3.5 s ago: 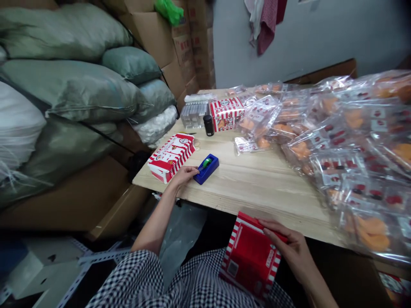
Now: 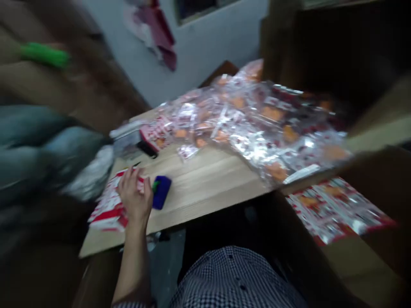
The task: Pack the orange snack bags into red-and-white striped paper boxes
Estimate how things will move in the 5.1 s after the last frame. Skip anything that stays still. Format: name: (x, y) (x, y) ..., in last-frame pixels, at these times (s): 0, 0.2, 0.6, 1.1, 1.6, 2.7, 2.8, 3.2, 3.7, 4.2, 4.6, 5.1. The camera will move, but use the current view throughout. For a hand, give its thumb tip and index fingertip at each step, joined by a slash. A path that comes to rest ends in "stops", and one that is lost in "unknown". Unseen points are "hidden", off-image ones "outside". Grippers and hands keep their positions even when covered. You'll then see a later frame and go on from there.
red-and-white striped paper box: (116, 197) (118, 193) (120, 195) (187, 192) (217, 198) (213, 221) (214, 220) (214, 222) (208, 227) (212, 229) (215, 243) (217, 242)
left hand: (151, 180)/(142, 168) (123, 184)/(109, 182) (114, 194)/(112, 194) (145, 212)/(153, 203) (201, 218)/(191, 197) (187, 205)/(192, 201) (190, 204)/(193, 202) (183, 205)/(179, 194) (181, 202)/(183, 198) (180, 205)/(183, 200) (184, 213)/(187, 217) (186, 209)/(187, 203)

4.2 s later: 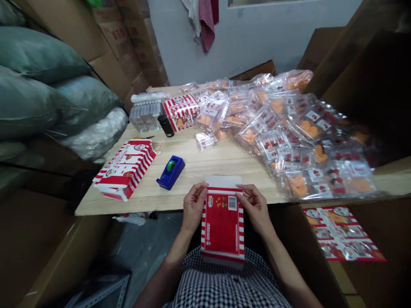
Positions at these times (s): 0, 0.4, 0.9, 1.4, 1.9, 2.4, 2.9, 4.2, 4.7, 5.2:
red-and-white striped paper box: (223, 222) (220, 236) (219, 235) (221, 237) (222, 239) (222, 237) (223, 241) (221, 236) (233, 217) (236, 217)
left hand: (207, 191)/(208, 187) (207, 200)/(206, 204) (207, 196)/(205, 191) (207, 201)/(210, 201) (214, 204)/(217, 199) (216, 198)/(218, 200) (212, 210)/(219, 202) (201, 201)/(205, 193) (161, 176)/(161, 179) (160, 178)/(162, 181)
right hand: (238, 195)/(238, 189) (234, 200)/(236, 206) (230, 197)/(226, 188) unknown

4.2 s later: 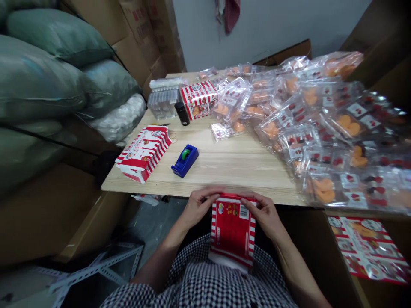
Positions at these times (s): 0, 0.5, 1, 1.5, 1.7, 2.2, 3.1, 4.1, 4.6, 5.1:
red-and-white striped paper box: (232, 229) (246, 212) (250, 213) (248, 190) (246, 177) (247, 182) (239, 202) (252, 172) (270, 177) (244, 175)
clear bag of orange snacks: (229, 130) (229, 130) (229, 130) (229, 130) (229, 130) (229, 130) (229, 130) (226, 142) (236, 176) (203, 176)
left hand: (214, 192)/(219, 185) (176, 163)/(175, 166) (175, 165)/(176, 167) (172, 173)/(173, 174) (193, 174)/(195, 170) (242, 181)/(227, 162) (224, 152)/(222, 144) (208, 148)/(210, 153) (208, 173)/(218, 173) (190, 183)/(187, 176)
right hand: (244, 200)/(239, 196) (264, 194)/(262, 185) (268, 199)/(269, 188) unknown

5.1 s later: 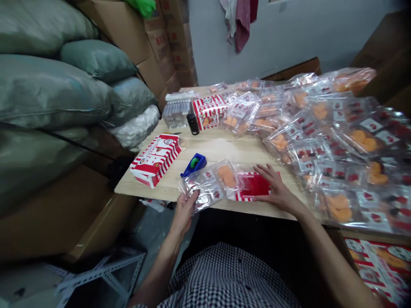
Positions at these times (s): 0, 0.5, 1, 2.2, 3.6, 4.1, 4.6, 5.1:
red-and-white striped paper box: (252, 186) (252, 190) (253, 192) (254, 193) (245, 189) (246, 205) (239, 238) (234, 254)
clear bag of orange snacks: (211, 185) (191, 182) (205, 194) (219, 191) (248, 184) (248, 196) (241, 219) (234, 238)
left hand: (198, 191)/(195, 184) (181, 191)/(175, 183) (194, 197)/(193, 189) (214, 186)/(215, 182) (240, 181)/(242, 172) (240, 187)/(244, 189) (237, 213)/(238, 207) (227, 239)/(229, 227)
right hand: (253, 197)/(253, 170) (249, 206)/(240, 176) (248, 208)/(239, 177) (248, 210)/(238, 180) (262, 179)/(259, 176) (261, 189)/(255, 188) (253, 217)/(250, 214) (246, 239)/(248, 238)

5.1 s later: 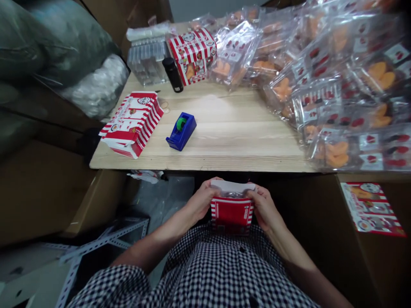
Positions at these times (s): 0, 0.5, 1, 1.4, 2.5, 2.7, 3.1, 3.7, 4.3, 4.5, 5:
left hand: (224, 197)/(226, 186) (221, 198)/(221, 191) (221, 196)/(221, 188) (219, 191)/(219, 185) (222, 192)/(229, 187) (224, 196)/(229, 186) (225, 190)/(231, 189) (230, 188)/(236, 184) (226, 190)/(234, 187) (227, 194)/(235, 190) (227, 206)/(236, 196)
right hand: (244, 195)/(245, 194) (249, 203)/(250, 198) (257, 194)/(252, 190) (259, 190)/(246, 183) (253, 199)/(245, 191) (249, 196)/(243, 187) (250, 195)/(244, 195) (244, 190)/(239, 186) (242, 193)/(237, 190) (241, 196)/(238, 194) (245, 204)/(238, 198)

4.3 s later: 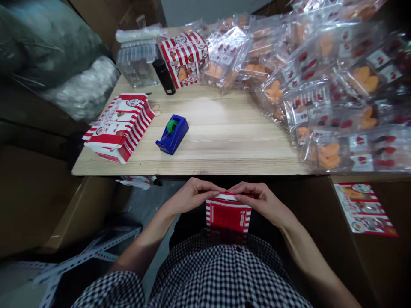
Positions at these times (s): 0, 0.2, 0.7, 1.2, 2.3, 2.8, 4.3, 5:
left hand: (220, 195)/(228, 191) (220, 199)/(229, 195) (220, 213)/(230, 202) (223, 211)/(232, 204) (234, 200)/(245, 195) (223, 206)/(232, 193) (159, 139)/(161, 142) (170, 163)/(172, 162)
right hand: (236, 198)/(231, 195) (235, 201)/(232, 199) (240, 210)/(232, 203) (246, 209)/(237, 203) (244, 207)/(242, 192) (249, 207)/(242, 199) (241, 205)/(233, 200) (245, 202)/(238, 198)

